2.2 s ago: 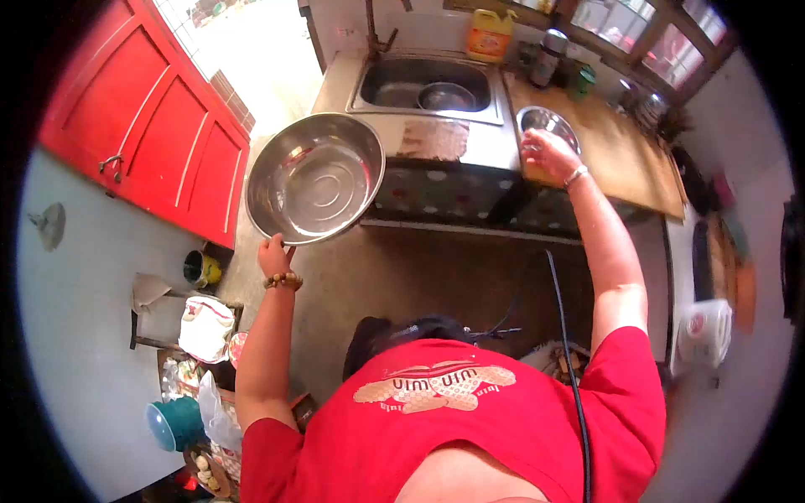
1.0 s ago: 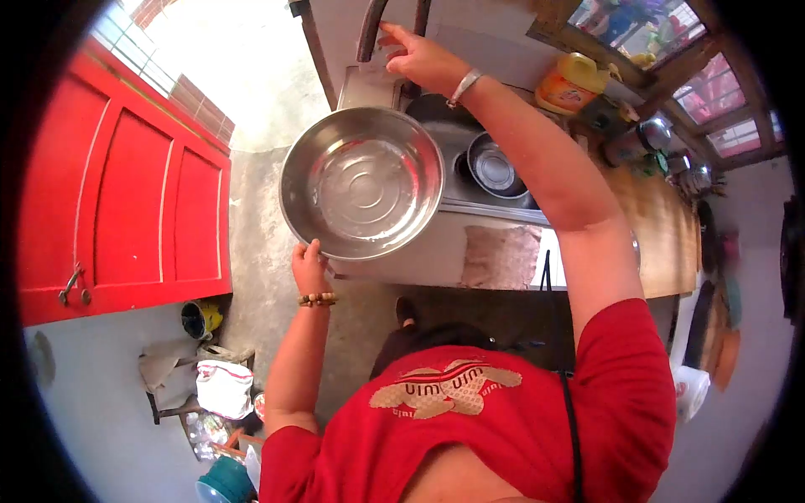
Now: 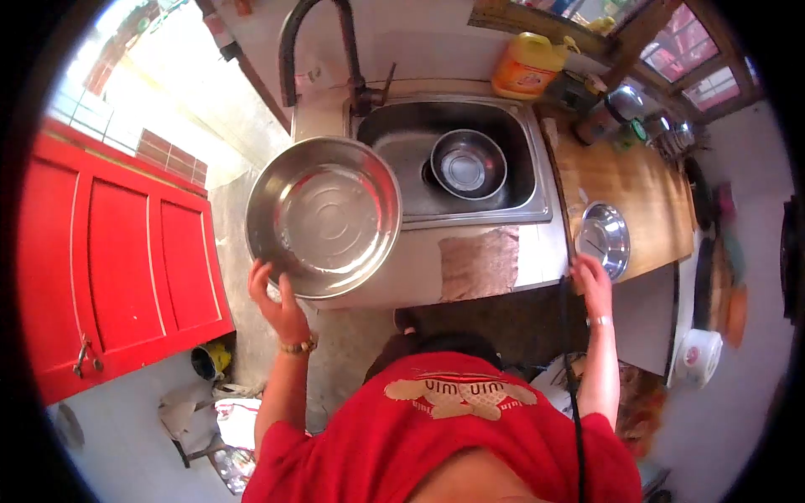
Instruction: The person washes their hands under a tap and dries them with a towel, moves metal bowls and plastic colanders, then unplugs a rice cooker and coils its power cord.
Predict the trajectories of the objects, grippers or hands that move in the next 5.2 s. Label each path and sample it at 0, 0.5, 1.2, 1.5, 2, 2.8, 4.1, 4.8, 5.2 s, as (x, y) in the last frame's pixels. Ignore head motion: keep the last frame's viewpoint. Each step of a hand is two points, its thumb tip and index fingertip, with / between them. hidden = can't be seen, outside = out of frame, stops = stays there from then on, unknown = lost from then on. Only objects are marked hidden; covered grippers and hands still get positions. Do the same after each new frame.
dark gooseneck faucet: (308, 6) (308, 6) (308, 6) outside outside (317, 2) stops
left hand: (286, 279)/(274, 267) (293, 263)/(280, 254) (272, 144)/(246, 128) (296, 88)/(283, 75) (332, 105)/(304, 85) (416, 86)/(404, 72) (610, 315)/(609, 308) (660, 299)/(658, 297) (681, 292)/(677, 290)
right hand: (582, 266)/(579, 257) (582, 337)/(576, 333) (606, 285)/(596, 282) (612, 325)/(604, 321) (598, 348)/(590, 345) (550, 418)/(545, 419) (600, 411)/(596, 410) (630, 394)/(631, 391) (724, 385)/(719, 386)

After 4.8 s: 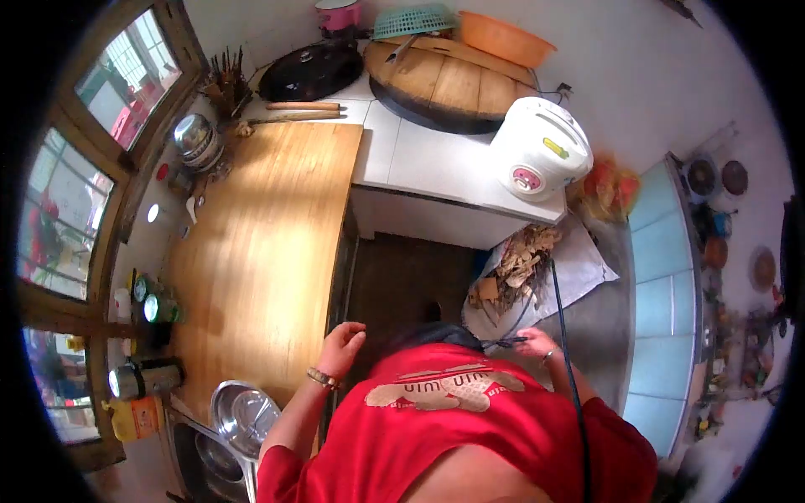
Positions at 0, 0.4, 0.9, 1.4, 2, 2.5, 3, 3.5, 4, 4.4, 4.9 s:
teal plastic colander: (413, 21) (413, 21) (417, 22) (407, 25) (504, 11) (542, 37) (704, 233) (620, 475) outside outside outside
orange plastic basin: (506, 40) (506, 40) (505, 39) (507, 37) (510, 47) (535, 44) (694, 237) (609, 472) outside outside outside
left hand: (361, 335)/(361, 328) (374, 255)/(374, 254) (394, 27)/(389, 32) (380, 31)/(384, 30) outside (498, 17)/(509, 3) (556, 67)/(556, 55) (665, 261)/(666, 257) (668, 345)/(668, 342) (651, 444)/(652, 440) (627, 444)/(627, 438)
right hand: (521, 337)/(519, 332) (612, 118)/(607, 122) (550, 34)/(554, 52) (534, 42)/(533, 50) (530, 53)/(531, 54) (568, 60)/(567, 67) (704, 277)/(701, 275) (590, 485)/(589, 484) outside outside outside

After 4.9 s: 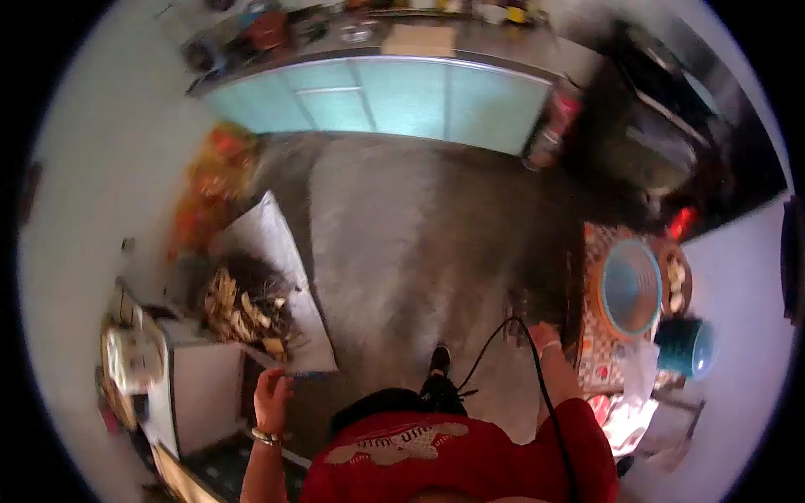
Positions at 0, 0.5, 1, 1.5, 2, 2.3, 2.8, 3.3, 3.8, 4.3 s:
white rice cooker: (132, 360) (132, 360) (132, 360) (131, 359) (131, 363) (134, 380) (127, 382) (129, 384) (130, 384) hidden
black power cord: (120, 298) (120, 298) (120, 298) (120, 298) (120, 298) (120, 298) (138, 301) (144, 294) (154, 307) (155, 308)
left hand: (280, 380)/(279, 371) (246, 485)/(246, 481) outside (203, 476)/(204, 474) (142, 414)/(143, 411) (122, 404)/(124, 403) (115, 385)/(109, 388) (121, 385)/(112, 385) (121, 389)/(113, 386) unknown
right hand: (531, 334)/(531, 336) (415, 345)/(420, 349) (142, 341)/(143, 332) (116, 355)/(112, 351) (117, 366)/(115, 360) (118, 385)/(118, 379) (137, 342)/(134, 343) (146, 350)/(146, 351) stops

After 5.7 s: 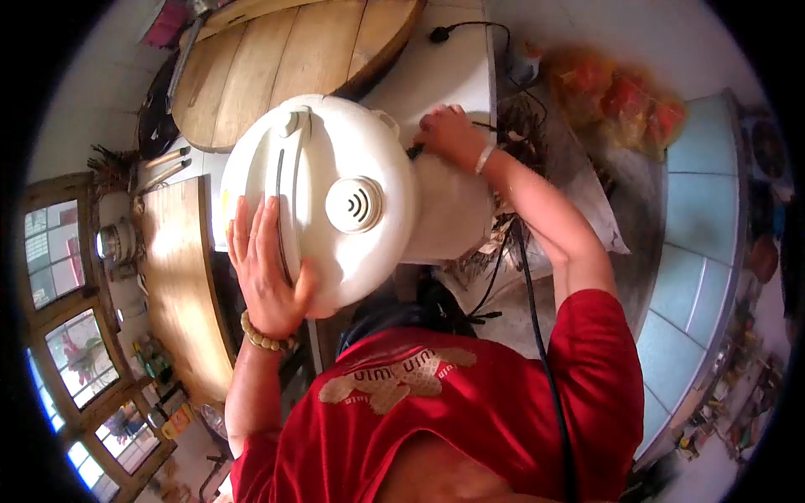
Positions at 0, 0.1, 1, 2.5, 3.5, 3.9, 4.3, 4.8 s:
white rice cooker: (320, 204) (319, 204) (319, 198) (275, 252) (289, 246) (377, 341) (470, 389) (541, 440)
black power cord: (494, 127) (493, 126) (493, 81) outside (253, 351) (238, 314) (225, 274) (392, 276)
left hand: (303, 261)/(273, 201) (302, 261)/(272, 202) (300, 254)/(273, 195) (486, 460)/(497, 440) (269, 344)/(272, 335) (276, 330)/(279, 321) (242, 260)/(247, 250) (382, 252)/(382, 248)
right hand: (429, 145)/(423, 141) (429, 147)/(422, 143) (457, 118)/(453, 111) unknown

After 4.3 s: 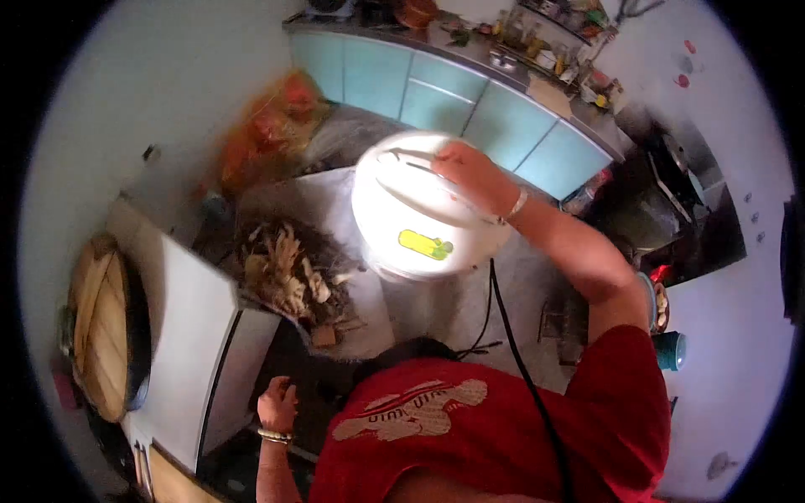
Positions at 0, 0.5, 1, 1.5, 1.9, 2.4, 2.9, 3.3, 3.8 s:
white rice cooker: (430, 206) (568, 205) (617, 160) (615, 125) (609, 125) (610, 118) stops
black power cord: (292, 402) (364, 286) (419, 174) (484, 149) (502, 109) (517, 87) (500, 93) (442, 93) (378, 32)
left hand: (294, 390)/(289, 381) (345, 282)/(344, 283) (409, 172)/(406, 172) (470, 127)/(461, 127) (503, 109)/(496, 109) (520, 92)/(515, 91) (502, 96)/(495, 95) (456, 111)/(440, 103) (394, 84)/(388, 81)
right hand: (434, 168)/(438, 167) (587, 169)/(590, 174) (634, 130)/(637, 136) (628, 102)/(630, 107) (626, 100)/(627, 105) (616, 88)/(616, 86) (505, 118)/(490, 105) (452, 87)/(446, 91) (419, 15)/(415, 18)

